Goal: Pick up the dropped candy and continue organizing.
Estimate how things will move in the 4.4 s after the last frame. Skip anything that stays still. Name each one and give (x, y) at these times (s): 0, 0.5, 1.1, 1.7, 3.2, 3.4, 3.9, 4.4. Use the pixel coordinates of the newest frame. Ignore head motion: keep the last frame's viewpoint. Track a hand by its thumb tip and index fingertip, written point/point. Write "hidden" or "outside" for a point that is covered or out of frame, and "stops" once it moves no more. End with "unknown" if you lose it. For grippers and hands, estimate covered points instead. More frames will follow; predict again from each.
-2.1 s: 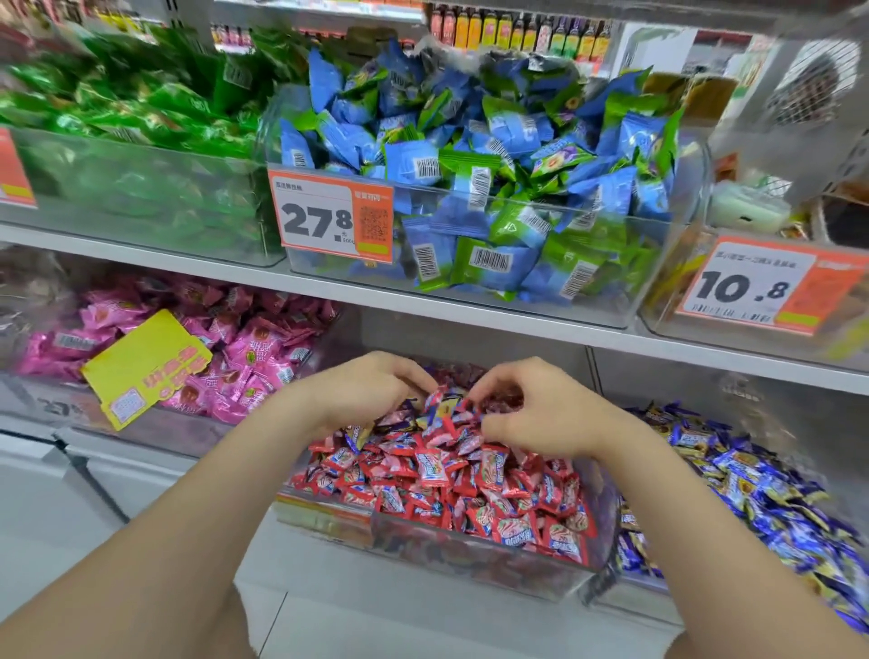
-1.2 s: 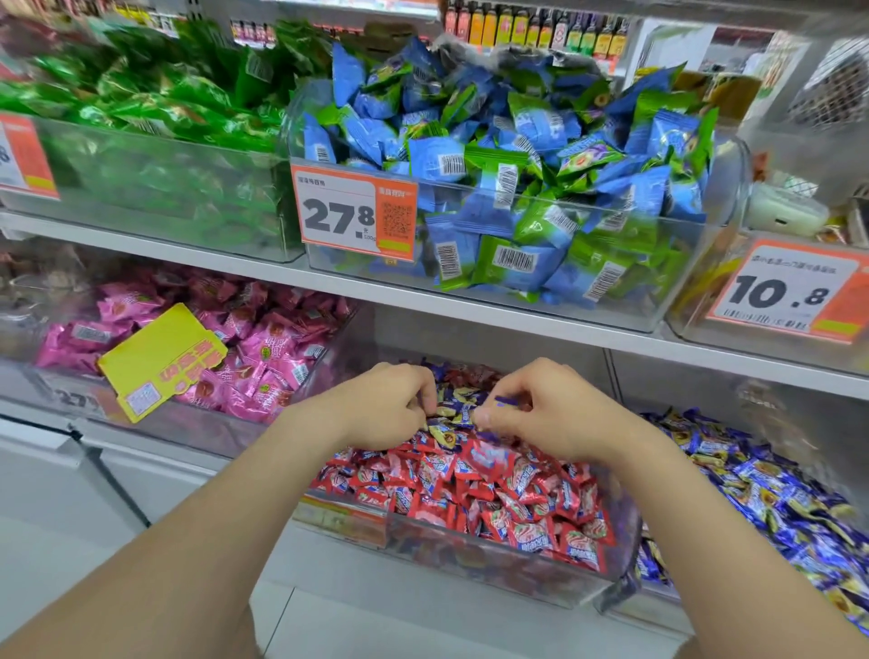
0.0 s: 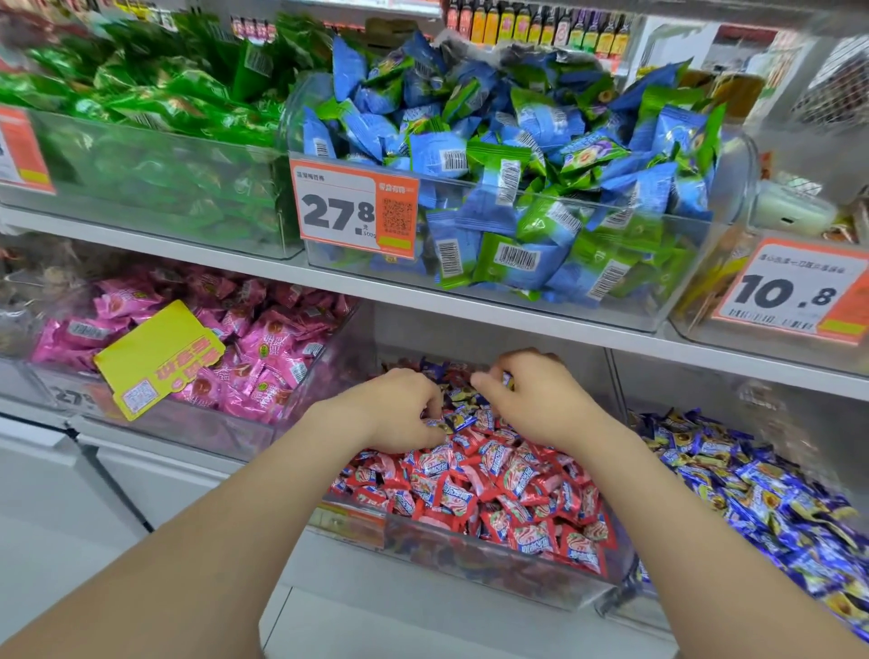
left hand: (449, 432)/(434, 420) (437, 366)/(408, 390) (436, 407)/(426, 402) (462, 383)/(444, 380) (451, 422)/(456, 429) (381, 413)/(408, 394) (421, 401)/(428, 380) (438, 391)/(437, 388)
right hand: (475, 373)/(497, 401) (434, 417)/(468, 393) (481, 372)/(505, 396) (489, 383)/(525, 411) (570, 431)/(531, 425) (525, 408)/(508, 400) (458, 417)/(464, 402) (488, 370)/(491, 387)

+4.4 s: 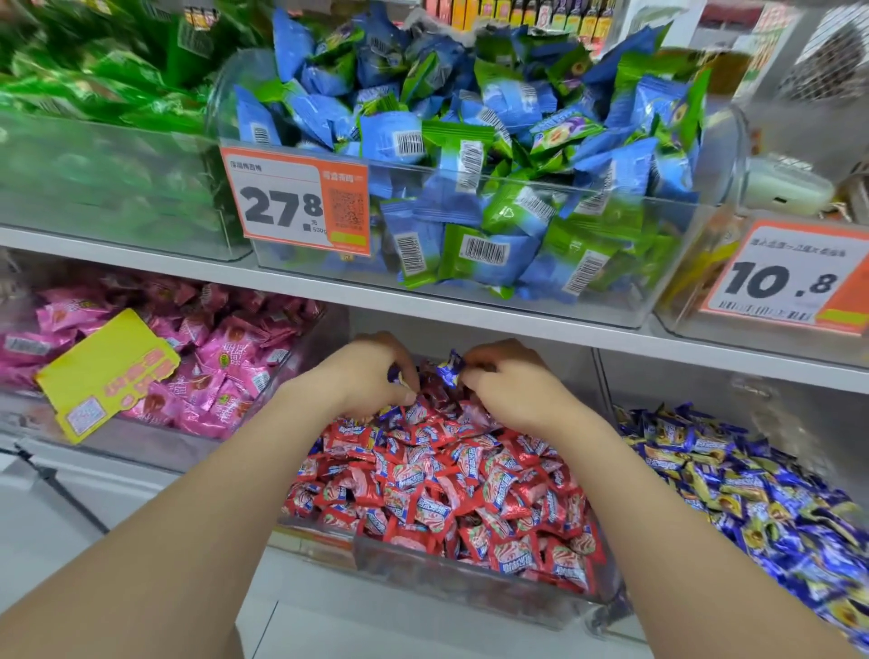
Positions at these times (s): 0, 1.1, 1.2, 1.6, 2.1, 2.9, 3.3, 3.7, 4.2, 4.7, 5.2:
handful of blue-wrapped candies: (399, 378) hidden hidden hidden hidden hidden hidden hidden (410, 402) (568, 466) (737, 449)
left hand: (415, 395)/(414, 392) (380, 435)/(377, 414) (377, 428)/(369, 428) (387, 381)/(387, 392) (380, 412)/(383, 415) (377, 369)/(354, 372) (324, 408)/(327, 399) (321, 423)/(328, 420) (436, 357)/(420, 400) (615, 438)/(613, 447) (766, 478)/(744, 417)
right hand: (467, 372)/(470, 390) (422, 443)/(441, 436) (426, 440)/(458, 441) (424, 391)/(465, 407) (454, 374)/(447, 380) (399, 378)/(395, 368) (409, 382)/(394, 392) (420, 409)/(424, 411) (447, 386)/(445, 400) (675, 396)/(689, 454) (762, 434)/(734, 431)

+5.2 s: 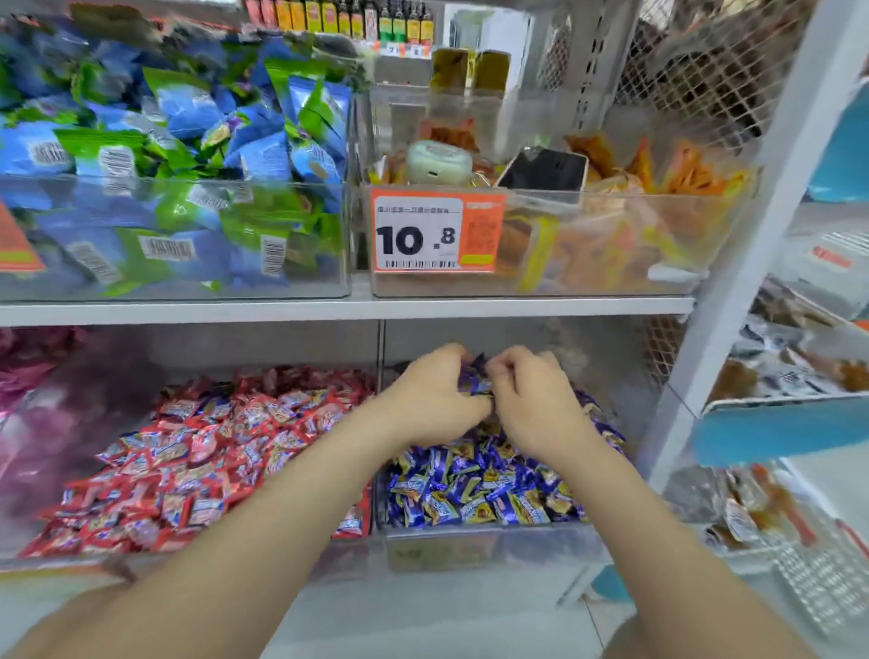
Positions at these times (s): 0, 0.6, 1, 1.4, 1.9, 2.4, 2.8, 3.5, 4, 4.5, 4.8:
scoop of blue and red candies: hidden hidden hidden (209, 393) (213, 390) (196, 380) (258, 433) hidden hidden hidden hidden
handful of blue-wrapped candies: hidden hidden hidden hidden hidden hidden hidden hidden (221, 417) (189, 455) (200, 461)
handful of blue-wrapped candies: hidden hidden hidden hidden hidden hidden hidden (282, 368) (279, 397) (277, 423) (286, 391)
left hand: (489, 399)/(482, 355) (268, 404)/(283, 386) (190, 406)/(209, 380) (187, 430)/(200, 421) (187, 444)/(208, 415) (168, 431)/(206, 401) (217, 459)/(248, 430) (247, 445)/(271, 407) (255, 422)/(246, 419) (200, 560)/(240, 460) (224, 528)/(248, 470)
right hand: (501, 365)/(488, 369) (343, 387)/(316, 382) (273, 387)/(267, 379) (226, 400)/(224, 379) (182, 402)/(229, 397) (211, 420)/(209, 400) (269, 464)/(257, 376) (282, 369)/(310, 399) (307, 386)/(282, 396) (253, 442)/(265, 416) (267, 397)/(297, 402)

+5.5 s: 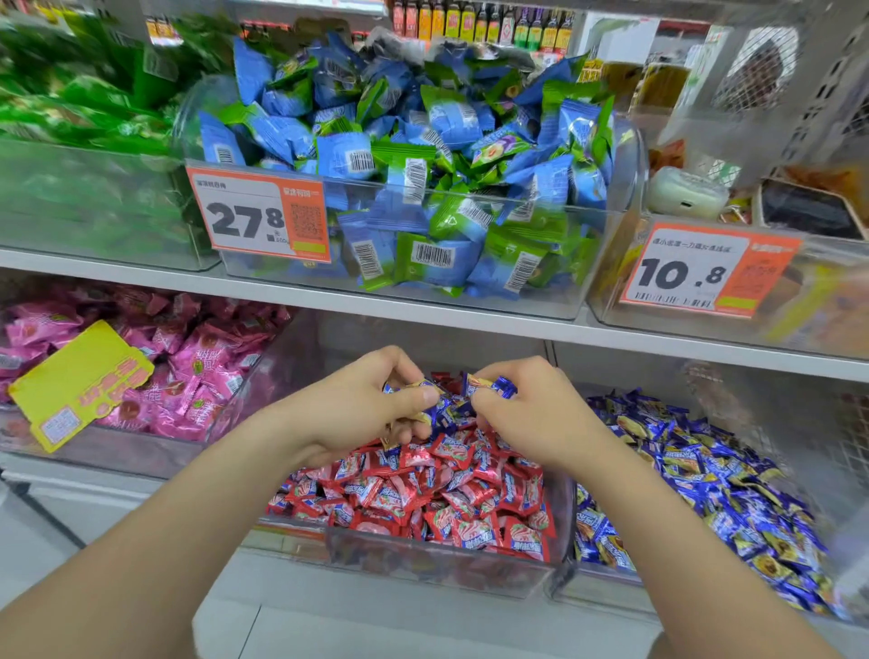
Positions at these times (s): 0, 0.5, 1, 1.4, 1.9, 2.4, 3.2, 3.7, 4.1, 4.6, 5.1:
handful of blue-wrapped candies: (407, 412) (400, 398) (414, 411) (401, 407) (372, 384) (383, 434) (616, 429) hidden hidden hidden hidden
handful of blue-wrapped candies: (490, 387) (493, 392) (478, 396) (466, 399) (451, 403) (467, 390) hidden hidden hidden hidden hidden
left hand: (430, 397)/(414, 395) (417, 358)/(421, 376) (427, 428)/(441, 402) (425, 415)/(409, 415) (376, 395)/(384, 403) (407, 473)/(406, 441) (634, 446)/(595, 432) (607, 418)/(616, 415) (530, 406)/(548, 414) (405, 462)/(360, 422) (363, 401)/(376, 370)
right hand: (479, 390)/(473, 408) (474, 385)/(456, 387) (453, 380)/(462, 385) (444, 426)/(435, 406) (451, 411)/(454, 399) (475, 390)/(461, 375) (686, 417)/(641, 390) (602, 460)/(590, 431) (618, 428)/(623, 412) (453, 476)/(474, 439) (429, 391)/(432, 369)

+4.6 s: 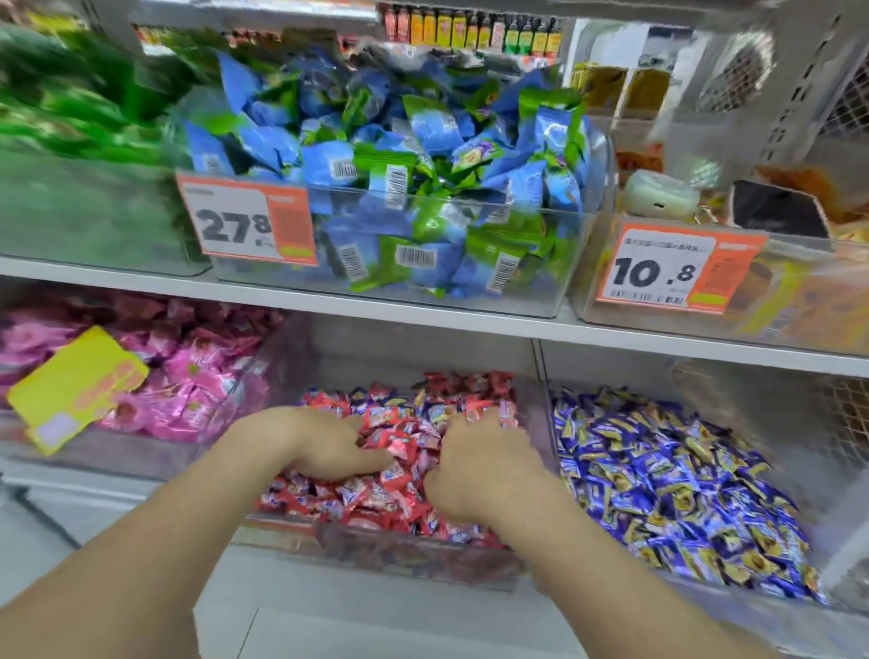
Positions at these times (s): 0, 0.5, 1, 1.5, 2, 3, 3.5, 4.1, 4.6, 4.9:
scoop of red and blue candies: hidden hidden (389, 385) (418, 359) hidden hidden hidden hidden hidden hidden
left hand: (395, 460)/(353, 422) (355, 401)/(368, 371) (388, 345)/(405, 379) (413, 356)/(415, 374) (412, 442)/(416, 417) (360, 429)/(393, 425) (376, 399)/(389, 420) (409, 394)/(369, 420) (430, 438)/(420, 405) (406, 400)/(378, 397)
right hand: (441, 473)/(463, 436) (418, 390)/(422, 369) (386, 346)/(377, 375) (422, 390)/(425, 388) (481, 437)/(455, 418) (399, 470)/(418, 465) (453, 428)/(436, 445) (467, 372)/(471, 379) (450, 378)/(466, 396) (453, 364)/(457, 366)

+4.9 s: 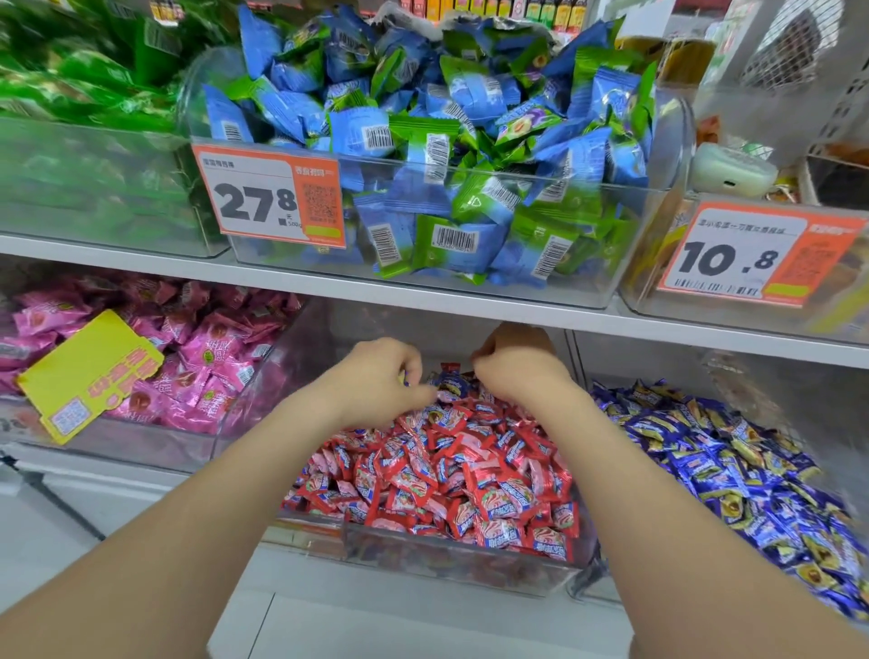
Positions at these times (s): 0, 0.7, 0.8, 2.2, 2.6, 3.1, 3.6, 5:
handful of blue-wrapped candies: hidden (419, 391) (405, 366) (443, 388) (604, 442) (687, 439) hidden hidden
handful of blue-wrapped candies: hidden (459, 374) (461, 374) (501, 387) (714, 417) (731, 433) hidden hidden
left hand: (433, 393)/(403, 389) (430, 399)/(416, 389) (428, 389)/(416, 379) (484, 409)/(460, 413) (655, 485)/(643, 458) (689, 455)/(721, 427) (359, 388)/(382, 383) (457, 464)/(469, 393)
right hand: (480, 355)/(484, 358) (445, 356)/(471, 380) (456, 355)/(472, 390) (467, 371)/(486, 414) (664, 416)/(674, 407) (745, 433)/(711, 413) (490, 412)/(469, 411) (471, 462)/(466, 381)

